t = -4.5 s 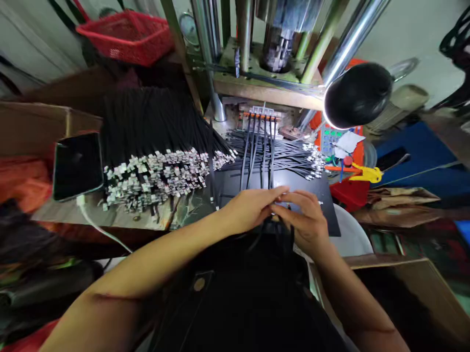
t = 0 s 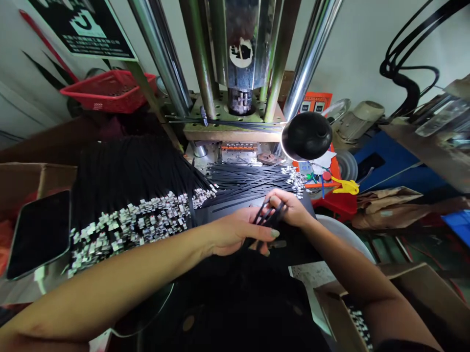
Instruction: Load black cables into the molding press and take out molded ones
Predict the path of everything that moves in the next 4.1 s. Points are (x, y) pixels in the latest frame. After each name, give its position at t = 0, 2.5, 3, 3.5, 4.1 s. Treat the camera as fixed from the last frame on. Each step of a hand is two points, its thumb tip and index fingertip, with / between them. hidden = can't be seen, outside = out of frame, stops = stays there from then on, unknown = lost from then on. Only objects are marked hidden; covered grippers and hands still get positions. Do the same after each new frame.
left hand: (281, 233)/(280, 223) (235, 151)/(239, 146) (223, 177)/(240, 160) (195, 272)/(194, 283) (193, 275)/(189, 288)
right hand: (270, 196)/(266, 204) (247, 151)/(242, 146) (265, 176)/(251, 170) (304, 262)/(302, 265) (306, 263)/(305, 266)

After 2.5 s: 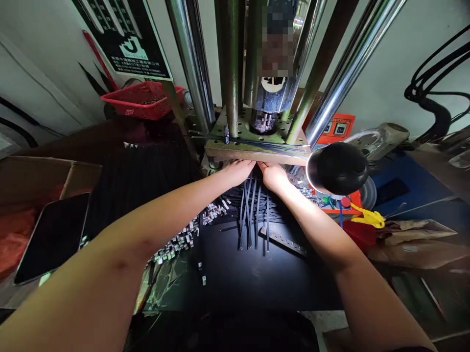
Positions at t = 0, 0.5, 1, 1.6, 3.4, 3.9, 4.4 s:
slotted metal fixture bar: (283, 242) (283, 242) (283, 242) (283, 242) (283, 242) (248, 288) (251, 281)
bunch of black cables: hidden hidden hidden hidden hidden (272, 317) (256, 313)
left hand: (250, 167)/(256, 162) (237, 196)/(257, 179) (195, 297)/(192, 308) (192, 300)/(186, 313) unknown
right hand: (263, 169)/(258, 162) (282, 200)/(267, 190) (315, 301)/(313, 304) (318, 303)/(315, 305) (309, 242)/(305, 249) (266, 286)/(263, 285) (264, 275)/(254, 279)

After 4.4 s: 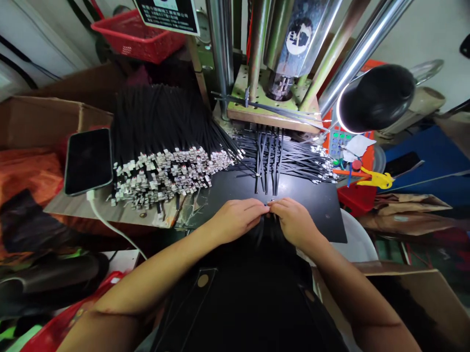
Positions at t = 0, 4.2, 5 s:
slotted metal fixture bar: hidden (278, 127) (309, 196)
bunch of black cables: (267, 160) (267, 168) (301, 159)
bunch of black cables: (269, 235) (266, 223) (266, 223)
left hand: (261, 215)/(269, 212) (257, 125)/(258, 129) (290, 184)/(291, 172)

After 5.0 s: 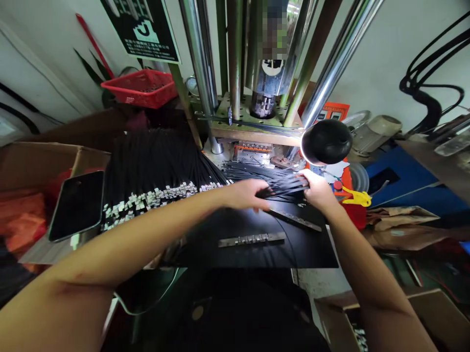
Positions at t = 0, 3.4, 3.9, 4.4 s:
left hand: (271, 213)/(273, 200) (198, 268)/(201, 257) (193, 270)/(198, 266) (177, 299)/(186, 287)

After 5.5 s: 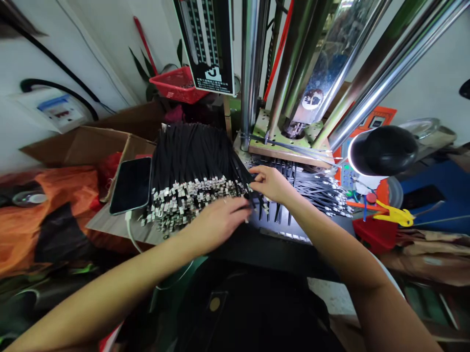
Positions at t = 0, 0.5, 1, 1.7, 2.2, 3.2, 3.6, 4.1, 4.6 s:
slotted metal fixture bar: (285, 236) (285, 236) (285, 236) (304, 242) (295, 242) (294, 242) (294, 242) (295, 243) (290, 241)
bunch of black cables: (244, 179) (286, 200) outside (330, 271) (328, 276) (301, 276) (307, 279) (305, 279) (301, 276)
right hand: (251, 185)/(247, 172) (329, 228)/(321, 229) outside (323, 242)/(317, 236) (318, 242)/(310, 240) (300, 250)/(291, 248) (315, 248)/(307, 244) (319, 259)/(310, 256) (317, 251)/(312, 252)

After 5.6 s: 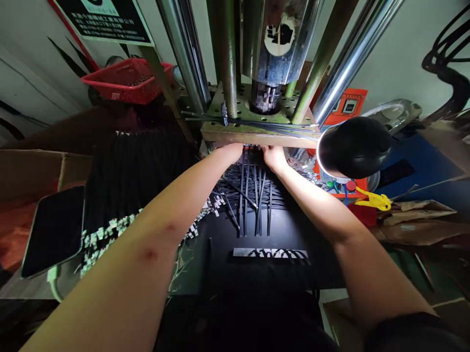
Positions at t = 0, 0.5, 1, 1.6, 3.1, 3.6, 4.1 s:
slotted metal fixture bar: (270, 253) (270, 253) (270, 253) hidden hidden hidden (254, 148)
slotted metal fixture bar: (259, 150) (261, 148) (275, 181) hidden (307, 235) stops
bunch of black cables: (254, 196) (256, 195) (263, 216) (270, 252) hidden hidden hidden
bunch of black cables: (279, 270) (279, 270) (279, 270) hidden hidden (254, 197) (255, 192)
right hand: (260, 143)/(255, 150) (282, 134)/(282, 142) (300, 189)/(293, 173) (306, 232)/(289, 218) unknown

